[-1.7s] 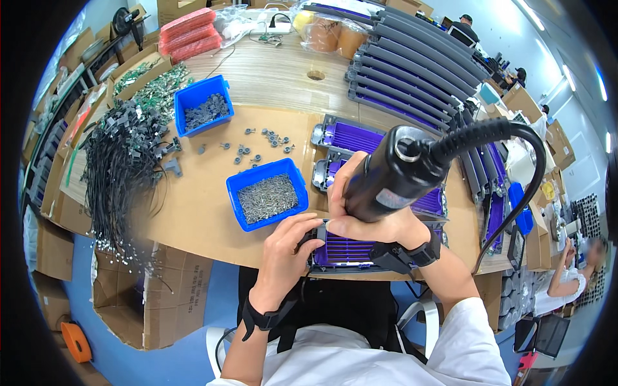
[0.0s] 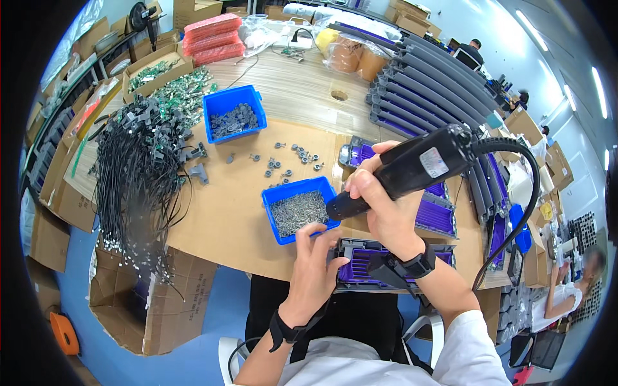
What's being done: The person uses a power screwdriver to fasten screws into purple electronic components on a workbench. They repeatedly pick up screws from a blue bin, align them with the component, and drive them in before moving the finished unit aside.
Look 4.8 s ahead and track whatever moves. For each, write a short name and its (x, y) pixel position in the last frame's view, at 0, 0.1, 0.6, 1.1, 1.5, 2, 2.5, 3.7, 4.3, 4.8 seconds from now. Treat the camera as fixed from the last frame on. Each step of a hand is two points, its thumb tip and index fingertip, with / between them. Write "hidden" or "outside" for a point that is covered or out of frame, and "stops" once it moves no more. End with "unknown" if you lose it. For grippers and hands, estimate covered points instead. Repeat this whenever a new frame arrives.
black power screwdriver: (410, 168) (413, 168) (422, 169) (422, 170) (425, 171) (427, 173) (427, 176) (433, 177) (417, 215) (412, 214)
left hand: (342, 261)/(338, 232) (343, 258)/(333, 224) (344, 261)/(332, 219) (344, 261)/(332, 221) (343, 261)/(332, 220) (344, 260)/(333, 220) (343, 260)/(334, 221) (344, 260)/(339, 228) (342, 258)/(342, 237) (341, 258)/(343, 237)
right hand: (355, 175)/(373, 143) (361, 172)/(379, 141) (373, 171)/(389, 140) (373, 173)/(389, 142) (377, 172)/(395, 140) (378, 174)/(396, 142) (373, 179)/(392, 147) (372, 185)/(388, 149) (345, 238)/(361, 198) (341, 240)/(355, 203)

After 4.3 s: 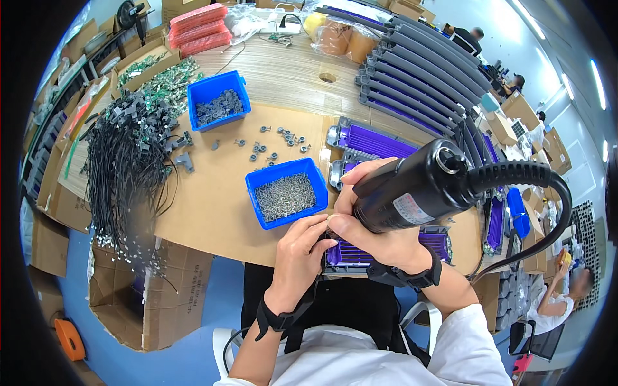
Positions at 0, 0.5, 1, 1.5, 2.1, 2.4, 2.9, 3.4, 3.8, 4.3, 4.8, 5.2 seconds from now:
black power screwdriver: (404, 193) (399, 193) (380, 177) (456, 170) (433, 268) (431, 287) (446, 289) (521, 241) (521, 216) (510, 214) (528, 216) (514, 215)
purple and gray housing: (384, 252) (384, 252) (384, 252) (384, 252) (396, 265) (410, 268) (424, 267) (488, 199) (505, 208) (495, 205) (517, 199) (494, 210)
purple and gray housing: (391, 186) (391, 186) (391, 186) (391, 186) (391, 186) (391, 186) (391, 186) (391, 186) (398, 192) (396, 204) (395, 217) (394, 220)
left hand: (331, 243)/(330, 221) (331, 243)/(331, 220) (331, 244)/(328, 225) (330, 244)/(327, 214) (344, 273)/(342, 257) (332, 281)/(346, 270) (356, 284)/(347, 272) (397, 243)/(378, 188) (364, 216)/(371, 184) (357, 231)/(360, 208) (353, 253)/(360, 221) (352, 263)/(361, 232)
right hand: (327, 220)/(342, 176) (323, 222)/(336, 182) (316, 219)/(329, 184) (383, 202)/(398, 158) (438, 263)/(442, 240) (436, 274)/(444, 256) (449, 274)/(457, 262) (503, 246)/(519, 238) (510, 221)/(514, 219) (500, 215)/(506, 215) (516, 215)/(521, 213) (502, 220)/(508, 217)

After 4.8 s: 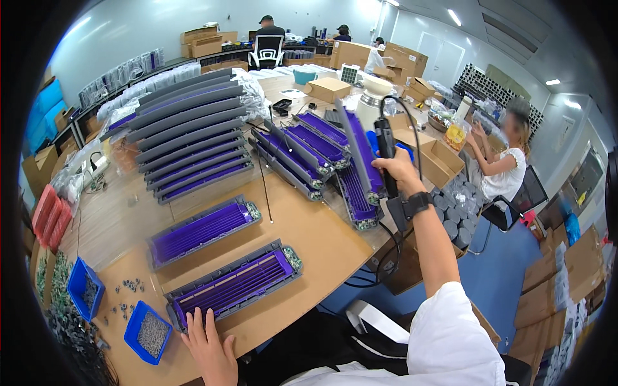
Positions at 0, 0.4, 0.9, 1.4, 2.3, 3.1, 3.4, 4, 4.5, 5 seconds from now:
black power screwdriver: (386, 152) (373, 163) (269, 197) (224, 242) (277, 299) (258, 292) (186, 319) (174, 300) (182, 310) (194, 324)
purple and gray housing: (361, 150) (349, 177) (342, 180) stops
purple and gray housing: (237, 285) (236, 290) (243, 311) (228, 324) (221, 321) (221, 321) (221, 321) (221, 321) (221, 321) (231, 332)
gray connector with black wire: hidden hidden hidden hidden (82, 333) (193, 379) (189, 361) (183, 326) (192, 334) (202, 346)
left hand: (227, 338)/(208, 314) (233, 345)/(214, 321) (234, 351)/(226, 338) (198, 367)/(185, 353) (82, 343)/(78, 339) outside/(183, 378) (197, 338)/(189, 331) (192, 336)/(195, 332) (205, 343)/(203, 335) (211, 344)/(195, 333)
right hand: (372, 164)/(377, 157) (365, 178)/(370, 170) (277, 214)/(276, 193) (235, 240)/(220, 232) (291, 296)/(266, 291) (268, 296)/(241, 284) (202, 330)/(182, 309) (188, 316)/(169, 290) (198, 310)/(179, 299) (210, 320)/(190, 311)

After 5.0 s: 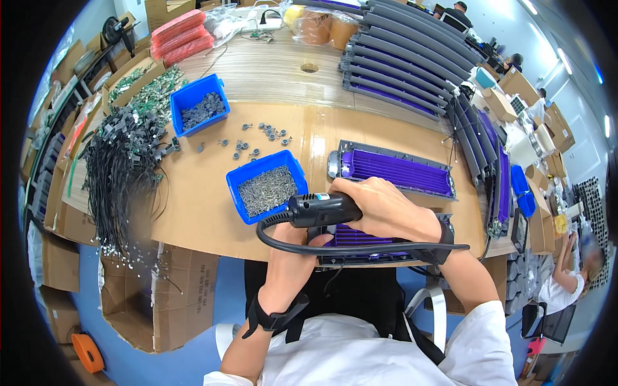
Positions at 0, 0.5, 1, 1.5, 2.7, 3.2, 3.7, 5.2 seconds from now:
black power screwdriver: (330, 209) (337, 198) (336, 200) (316, 203) (390, 116) (348, 133) (350, 135) (374, 134)
gray connector with black wire: (317, 234) (322, 232) (321, 234) (307, 233) (305, 233) (309, 232) (310, 232) (301, 231)
left hand: (327, 238)/(322, 218) (327, 236)/(325, 214) (329, 242)/(329, 218) (311, 234)/(307, 216) (315, 238)/(311, 217) (318, 238)/(313, 216) (317, 237)/(313, 216) (317, 238)/(305, 200)
right hand: (349, 216)/(340, 195) (344, 220)/(343, 189) (344, 221)/(342, 192) (332, 214)/(323, 191) (303, 167)/(319, 110) (285, 160)/(296, 123) (288, 160)/(299, 122) (304, 156)/(318, 118)

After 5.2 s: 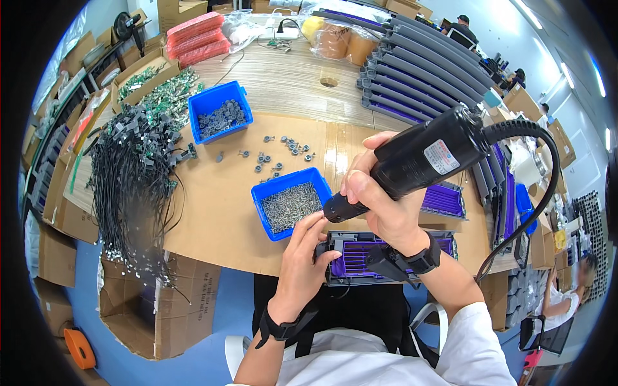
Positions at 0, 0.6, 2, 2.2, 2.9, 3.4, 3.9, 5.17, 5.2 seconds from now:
black power screwdriver: (413, 162) (461, 203) (415, 193) (421, 191) (381, 160) (407, 167) (418, 169) (425, 175) (425, 175)
left hand: (338, 255)/(329, 218) (337, 254)/(334, 233) (336, 253)/(333, 233) (338, 254)/(334, 234) (340, 251)/(337, 233) (338, 253)/(329, 229) (340, 255)/(323, 214) (339, 256)/(328, 218) (339, 256)/(328, 218)
right hand: (346, 179)/(359, 142) (385, 216)/(406, 174) (350, 229)/(364, 191) (355, 224)/(371, 183) (319, 177)/(332, 148) (342, 177)/(365, 138) (360, 171)/(380, 132) (367, 181)/(386, 138) (367, 180)/(387, 137)

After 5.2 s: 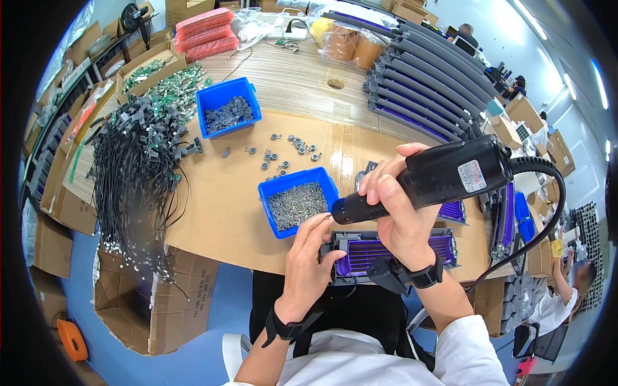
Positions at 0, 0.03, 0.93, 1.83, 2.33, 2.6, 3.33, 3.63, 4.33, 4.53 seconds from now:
black power screwdriver: (433, 178) (433, 177) (442, 182) (435, 179) (437, 181) (439, 181) (443, 201) (421, 207) (393, 192) (383, 193)
left hand: (342, 255)/(333, 218) (342, 255)/(333, 218) (342, 254)/(335, 218) (341, 256)/(336, 229) (340, 253)/(335, 238) (340, 252)/(336, 234) stops
right hand: (378, 181)/(397, 140) (378, 180)/(397, 140) (389, 183)/(408, 141) (365, 190)/(384, 152) (364, 194)/(383, 157) (366, 194)/(384, 157) (361, 213)/(381, 173) (347, 224)/(369, 180) (326, 229)/(341, 194) (323, 234)/(334, 201)

